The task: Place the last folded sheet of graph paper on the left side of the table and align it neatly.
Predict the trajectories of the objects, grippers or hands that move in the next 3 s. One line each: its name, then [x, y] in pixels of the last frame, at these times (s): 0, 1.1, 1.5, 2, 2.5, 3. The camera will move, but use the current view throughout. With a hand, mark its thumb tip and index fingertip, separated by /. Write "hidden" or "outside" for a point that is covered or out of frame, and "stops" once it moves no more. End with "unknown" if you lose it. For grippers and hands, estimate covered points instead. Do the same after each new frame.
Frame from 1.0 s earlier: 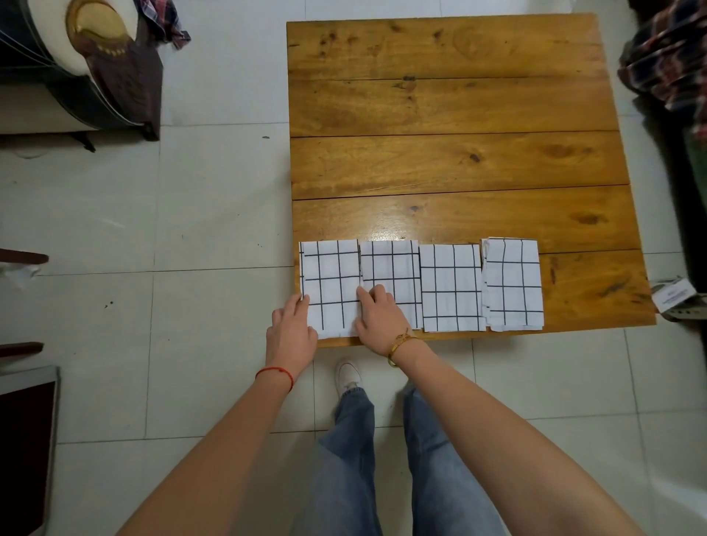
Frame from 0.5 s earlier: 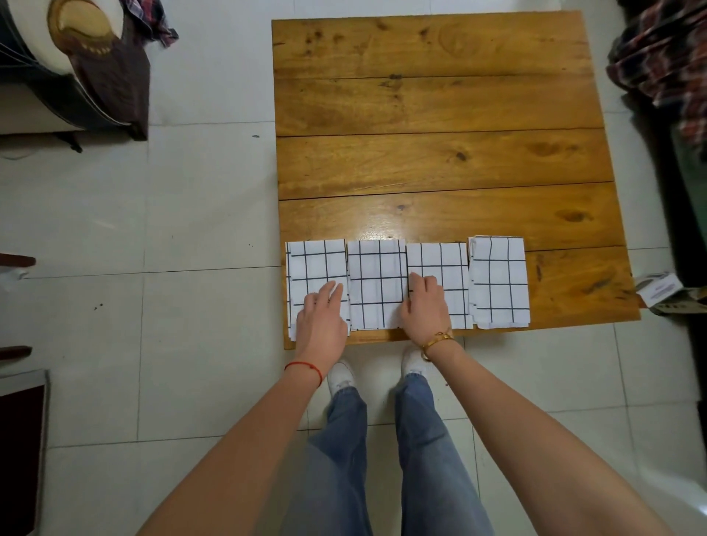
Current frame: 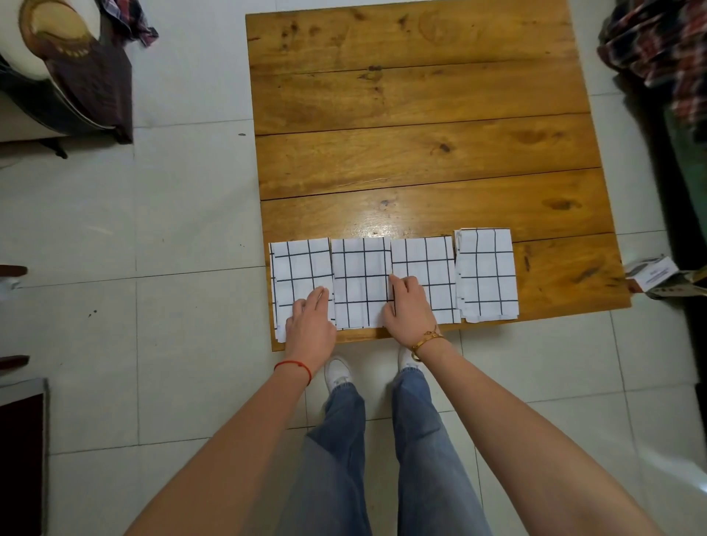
left hand: [324, 319]/[323, 284] [406, 307]/[408, 274] [455, 310]/[456, 276] [447, 308]/[449, 274] [398, 307]/[391, 271] [387, 309]/[388, 274]
right hand: [390, 303]/[392, 275] [472, 288]/[473, 269] [506, 286]/[517, 268] [507, 285]/[512, 263] [492, 281]/[495, 260] [467, 286]/[467, 269]

